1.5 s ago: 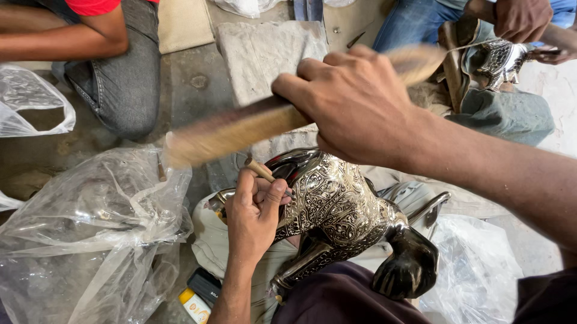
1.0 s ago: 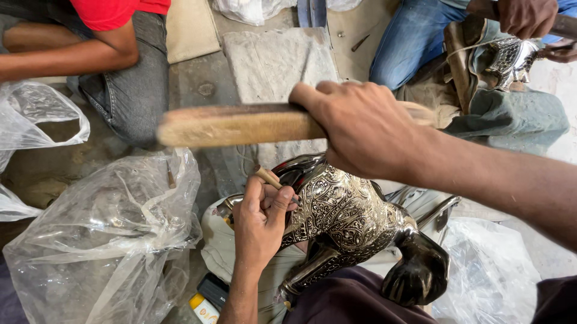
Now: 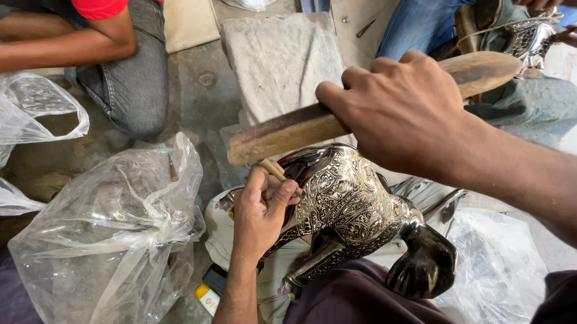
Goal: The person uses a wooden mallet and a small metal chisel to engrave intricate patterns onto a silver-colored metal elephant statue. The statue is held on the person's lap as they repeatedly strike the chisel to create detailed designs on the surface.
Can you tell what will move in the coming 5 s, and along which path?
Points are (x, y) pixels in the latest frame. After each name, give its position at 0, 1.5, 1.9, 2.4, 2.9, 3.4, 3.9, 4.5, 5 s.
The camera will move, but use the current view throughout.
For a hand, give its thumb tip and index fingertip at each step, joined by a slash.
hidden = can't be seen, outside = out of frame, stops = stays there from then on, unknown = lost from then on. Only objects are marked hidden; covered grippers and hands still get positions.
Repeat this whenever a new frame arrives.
flat wooden mallet: (371, 108) (336, 80) (354, 88) (364, 94) (416, 150) (424, 140) (374, 122) (344, 109) (347, 116)
small metal chisel: (280, 176) (280, 166) (275, 167) (281, 164) (306, 179) (286, 173) (286, 179) (283, 181) (279, 188)
left hand: (291, 179)/(284, 174) (293, 173)/(285, 167) (291, 172)/(280, 171) (295, 170)/(286, 169) (317, 185)/(318, 173) (298, 182)/(287, 177) (300, 190)/(290, 180) (297, 188)/(289, 179) (293, 190)/(286, 189)
right hand: (349, 102)/(352, 98) (357, 95)/(329, 56) (338, 88)/(348, 83) (374, 97)/(348, 82) (433, 159)/(421, 125) (439, 158)/(431, 113) (398, 139)/(376, 97) (339, 106)/(339, 101) (319, 123)/(328, 113)

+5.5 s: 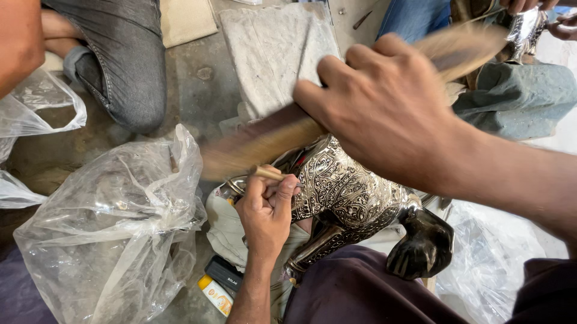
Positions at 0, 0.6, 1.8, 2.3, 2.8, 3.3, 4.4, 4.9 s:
flat wooden mallet: (350, 104) (441, 150) (428, 157) (356, 130) (356, 106) (312, 123) (355, 127) (356, 122)
small metal chisel: (278, 177) (330, 179) (288, 165) (280, 177) (281, 175) (282, 176) (284, 174) (290, 165)
left hand: (293, 176)/(286, 177) (305, 181)/(332, 170) (301, 169)/(290, 165) (293, 177)/(283, 172) (293, 176)/(284, 174) (296, 177)/(287, 180) (296, 177)/(292, 177) (300, 170)/(293, 160)
right hand: (327, 113)/(325, 93) (439, 152)/(443, 125) (416, 169)/(430, 140) (375, 125)/(354, 98) (315, 119)/(328, 97) (337, 114)/(327, 107) (355, 124)/(351, 111) (374, 120)/(360, 98)

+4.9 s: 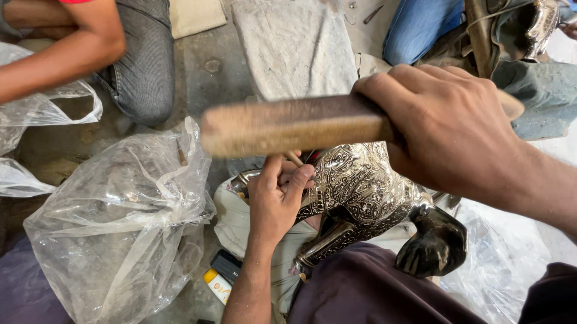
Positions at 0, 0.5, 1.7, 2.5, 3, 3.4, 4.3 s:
flat wooden mallet: (370, 118) (353, 98) (376, 114) (305, 153) (428, 134) (457, 154) (395, 149)
small metal chisel: (298, 162) (298, 159) (299, 168) (316, 170) (327, 172) (345, 177) (290, 191)
left hand: (308, 167)/(300, 157) (312, 167)/(304, 161) (314, 173)/(302, 171) (304, 185)/(296, 185) (323, 182)/(327, 166) (325, 189)/(348, 170) (306, 192)/(296, 187)
right hand: (388, 117)/(375, 93) (381, 97)/(356, 78) (395, 106)/(374, 97) (350, 145)/(316, 115) (438, 139)/(434, 107) (443, 156)/(457, 134) (405, 171)/(402, 121)

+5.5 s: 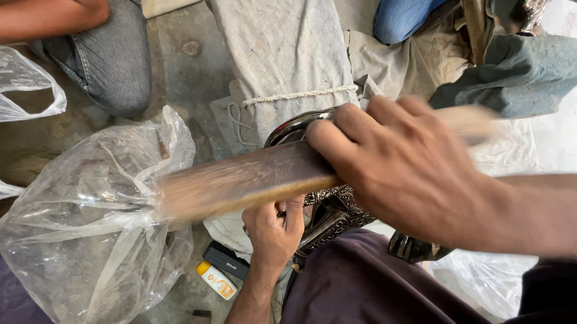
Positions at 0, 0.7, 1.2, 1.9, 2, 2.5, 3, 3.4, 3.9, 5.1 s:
flat wooden mallet: (329, 162) (364, 145) (374, 145) (362, 146) (359, 140) (390, 140) (403, 172) (359, 187) (399, 158) (367, 178)
left hand: (302, 188)/(295, 195) (304, 188)/(300, 189) (304, 185)/(296, 182) (302, 190)/(295, 187) (305, 189)/(296, 185) (307, 190)/(299, 186) (295, 200)/(287, 197) (301, 205)/(296, 202) (307, 194)/(313, 188) (298, 212)/(291, 200)
right hand: (334, 156)/(332, 131) (335, 149)/(345, 125) (369, 143)/(366, 126) (380, 149)/(354, 108) (381, 139)/(359, 102) (378, 130)/(376, 123) (323, 149)/(323, 119) (350, 171)/(356, 155) (409, 143)/(403, 133) (320, 182)/(334, 173)

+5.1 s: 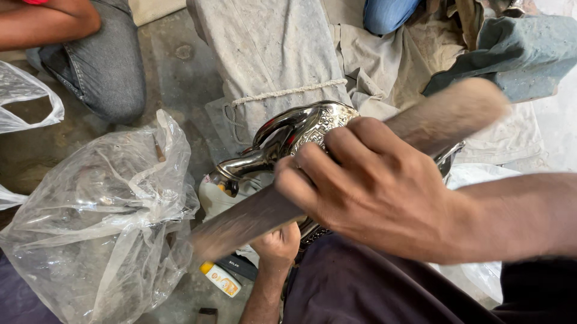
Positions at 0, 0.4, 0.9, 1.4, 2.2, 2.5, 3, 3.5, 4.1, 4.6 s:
flat wooden mallet: (347, 171) (353, 174) (282, 218) (342, 184) (285, 210) (305, 200) (336, 207) (379, 189) (440, 162) (423, 145)
small metal chisel: hidden hidden hidden hidden hidden hidden hidden hidden (243, 267) (262, 296)
engraved silver elephant statue: (341, 166) (341, 166) (341, 166) (341, 166) (341, 166) (341, 166) (341, 166) (341, 166) (342, 163) (337, 153)
left hand: (291, 209)/(284, 197) (292, 208)/(293, 195) (297, 209)/(297, 197) (297, 211)/(298, 202) (293, 205)/(286, 197) (282, 218)/(282, 214) (304, 213)/(301, 203) (306, 221)/(304, 204) (259, 256)/(237, 258) (281, 284)/(263, 283)
right hand: (301, 177)/(314, 167) (296, 182)/(313, 170) (298, 209)/(302, 190) (297, 183)/(316, 174) (326, 197)/(307, 168) (324, 192)/(322, 164) (306, 200)/(308, 187) (327, 181)/(333, 180) (424, 184)/(437, 162) (412, 176)/(420, 155)

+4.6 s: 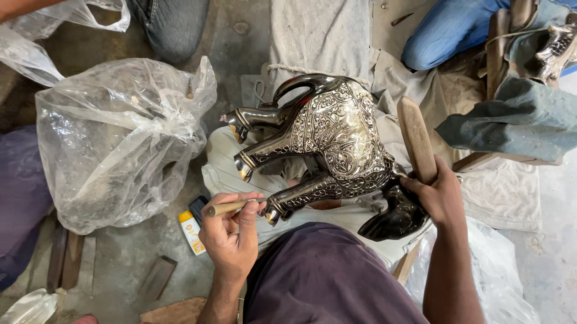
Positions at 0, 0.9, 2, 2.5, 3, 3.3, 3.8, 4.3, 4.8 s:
flat wooden mallet: (421, 153) (419, 152) (413, 102) (394, 53) (381, 74) (378, 85) (398, 102) (388, 67) (400, 61)
small metal chisel: (234, 206) (238, 187) (287, 100) (282, 93) (285, 98) (285, 102) (286, 104) (283, 98) (278, 105)
left hand: (254, 203)/(239, 195) (254, 188)/(241, 179) (290, 118)/(288, 93) (289, 106)/(287, 85) (292, 111)/(288, 97) (291, 115)/(288, 100) (290, 117)/(290, 100) (289, 111)/(286, 94) (287, 115)/(281, 98)
right hand: (404, 179)/(417, 164) (400, 182)/(414, 165) (430, 106)/(413, 78) (401, 74)/(393, 27) (400, 78)/(382, 48) (397, 84)/(385, 58) (398, 101)/(389, 77) (400, 78)/(385, 43) (396, 98)/(404, 52)

